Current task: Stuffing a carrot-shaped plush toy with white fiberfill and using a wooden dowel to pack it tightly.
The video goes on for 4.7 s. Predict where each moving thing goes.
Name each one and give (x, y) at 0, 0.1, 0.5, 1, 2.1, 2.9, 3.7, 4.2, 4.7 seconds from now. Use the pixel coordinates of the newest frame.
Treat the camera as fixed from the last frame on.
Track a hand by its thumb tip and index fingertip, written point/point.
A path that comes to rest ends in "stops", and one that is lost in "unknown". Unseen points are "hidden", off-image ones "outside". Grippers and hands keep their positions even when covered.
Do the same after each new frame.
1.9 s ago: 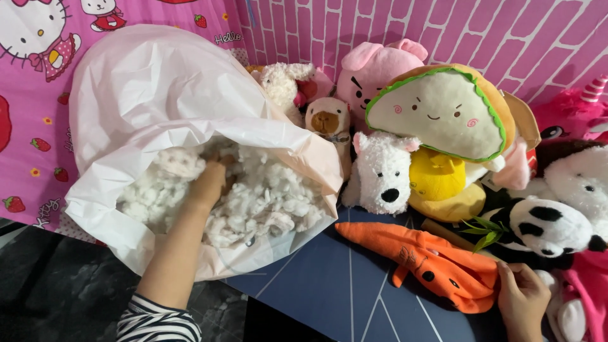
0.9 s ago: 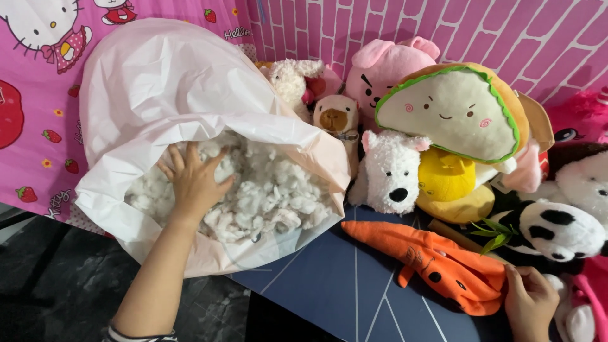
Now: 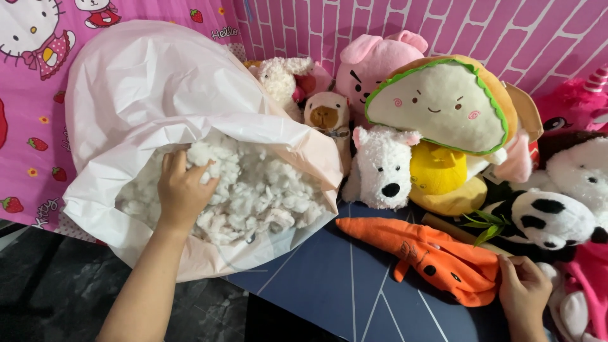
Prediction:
orange carrot plush toy: (427, 256) (428, 256) (426, 257) (431, 258) (439, 262) (441, 258) (443, 257) stops
large clump of white fiberfill: (211, 160) (216, 160) (245, 172) (350, 225) (373, 236) (368, 234) (367, 235) (367, 235) (350, 234)
left hand: (208, 168)/(206, 165) (216, 171)/(211, 167) (243, 190)/(241, 182) (326, 241)/(324, 233) (359, 263)/(364, 249) (353, 279)/(362, 236) (336, 278)/(331, 248) (293, 252)/(291, 242) (286, 252)/(287, 243)
right hand: (505, 257)/(502, 268) (506, 257)/(501, 267) (506, 259)/(502, 269) (505, 257)/(502, 271) (514, 258)/(509, 269) (490, 257)/(497, 257) (514, 261)/(513, 268) (332, 287)/(344, 226) (334, 264)/(344, 242)

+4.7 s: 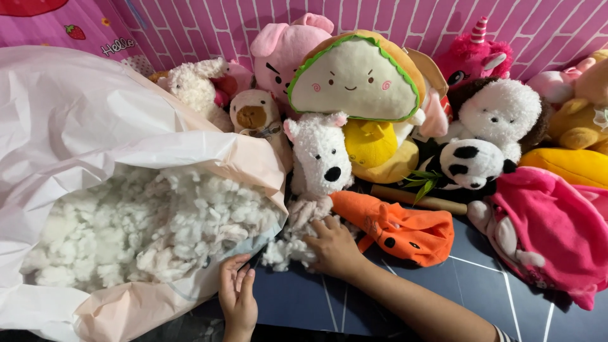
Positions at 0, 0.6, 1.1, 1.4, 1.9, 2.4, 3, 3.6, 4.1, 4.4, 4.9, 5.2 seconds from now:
large clump of white fiberfill: (304, 231) (342, 239) (479, 219) (452, 211) (456, 199) (454, 202) (462, 206) (462, 206) (462, 206) (450, 206) (450, 206) (464, 204)
small tuft of white fiberfill: (276, 254) (276, 254) (276, 254) (276, 254) (276, 254) (276, 254) (276, 254) (309, 271) hidden hidden hidden hidden
left hand: (247, 267)/(247, 257) (274, 264)/(269, 255) (277, 264)/(274, 256) (278, 264)/(275, 256) (281, 265)/(277, 256) (281, 266)/(277, 257) (286, 273)/(284, 267) stops
right hand: (300, 262)/(304, 238) (339, 269)/(348, 250) (483, 223)/(491, 214) (437, 223)/(451, 205) (441, 211)/(461, 196) (444, 214)/(466, 193) (468, 226)/(487, 214) (312, 291)/(305, 283) (464, 224)/(459, 217) (458, 207)/(456, 192) (462, 215)/(456, 200) (479, 204)/(480, 198)

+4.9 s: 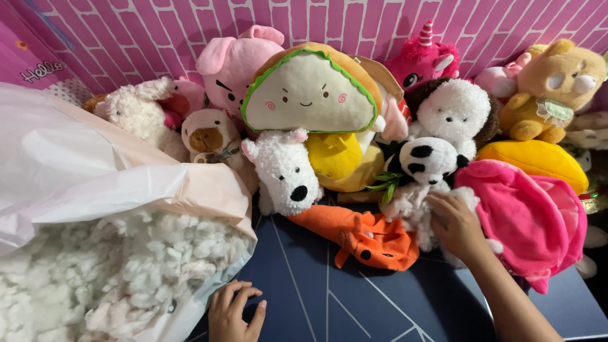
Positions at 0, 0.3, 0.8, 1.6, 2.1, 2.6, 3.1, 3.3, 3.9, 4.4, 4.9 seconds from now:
orange carrot plush toy: (363, 236) (363, 236) (346, 229) (338, 260) (338, 266) (338, 269) (338, 268) (340, 269) (331, 243) (330, 255) (332, 256)
large clump of white fiberfill: (420, 211) (432, 214) stops
small wad of white fiberfill: hidden hidden hidden hidden hidden (443, 214) (493, 221) (510, 242) (348, 232) hidden hidden
left hand: (263, 298)/(261, 294) (262, 298)/(260, 294) (262, 299)/(260, 294) (267, 284)/(266, 264) (246, 285)/(252, 268) (260, 285)/(257, 267) (261, 285)/(259, 267) (280, 292)/(262, 262) (279, 260)/(267, 241) (269, 264)/(263, 250) (268, 263)/(264, 248)
right hand: (433, 215)/(425, 200) (447, 207)/(447, 202) (363, 237)/(377, 239) (357, 272)/(364, 266) (407, 239)/(401, 237) (432, 223)/(434, 207) (477, 204)/(483, 203) (490, 218)/(495, 222) (356, 244)/(345, 229) (356, 240)/(348, 224) (356, 257)/(361, 266)

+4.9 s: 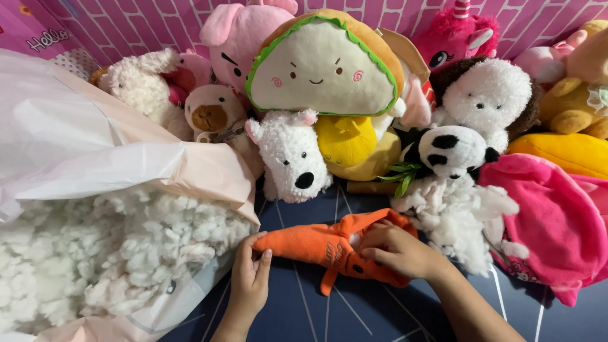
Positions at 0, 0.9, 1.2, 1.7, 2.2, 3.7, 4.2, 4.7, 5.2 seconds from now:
orange carrot plush toy: (336, 248) (343, 251) (343, 252) (340, 255) (346, 256) (347, 258) (337, 258) stops
handful of white fiberfill: hidden hidden hidden hidden (450, 236) (478, 219) (358, 245) (370, 242) hidden
left hand: (268, 251)/(265, 235) (264, 250)/(264, 234) (265, 250)/(265, 234) (264, 251)/(264, 235) (267, 254)/(268, 238) (272, 256)/(270, 239) (279, 258)/(269, 238) stops
right hand: (361, 252)/(366, 262) (386, 223)/(385, 232) (360, 249)/(362, 241) (368, 245)/(360, 235) (450, 246)/(446, 223) (511, 212)/(515, 211) (361, 247)/(352, 249) (373, 268)/(371, 272) (353, 263)/(355, 229)

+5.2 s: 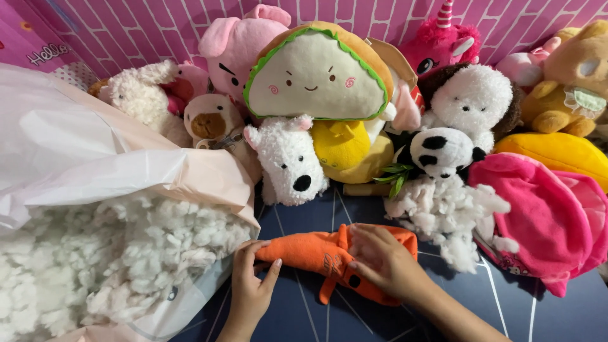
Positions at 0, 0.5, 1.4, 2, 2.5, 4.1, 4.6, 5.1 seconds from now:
wooden dowel: (368, 189) (368, 189) (366, 196) (487, 200) (535, 272) (506, 288) (505, 286) (551, 284)
right hand: (350, 263)/(351, 230) (352, 272)/(382, 284) (378, 204)/(370, 183) (494, 202)/(510, 175) (535, 288)/(543, 274) (362, 287)/(356, 258) (501, 306)/(513, 284) (576, 321)/(572, 299)

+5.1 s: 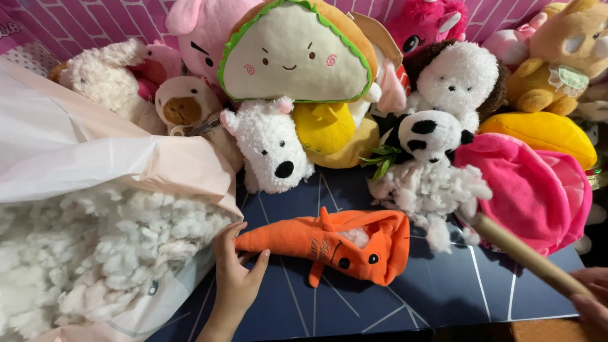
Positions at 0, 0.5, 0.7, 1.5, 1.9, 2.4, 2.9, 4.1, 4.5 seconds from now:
orange carrot plush toy: (331, 244) (327, 243) (322, 240) (317, 247) (321, 252) (313, 250) (320, 251) (329, 255) (310, 250)
wooden dowel: (532, 260) (383, 250) (387, 244) (372, 261) (390, 258) (394, 272) (376, 286) (384, 320) (353, 325)
left hand: (266, 252)/(245, 225) (309, 254)/(284, 222) (298, 240)/(285, 214) (319, 251)/(304, 221) (314, 259)/(305, 231) (304, 259)/(313, 213) (331, 265)/(334, 237) (294, 250)/(298, 231) (282, 303)/(281, 285)
right hand: (554, 294)/(551, 273) (405, 264)/(403, 253) (415, 259)/(413, 248) (384, 268)/(382, 258) (410, 262)/(404, 254) (418, 280)/(413, 271) (373, 290)/(372, 278) (378, 323)/(376, 314) (352, 332)/(346, 321)

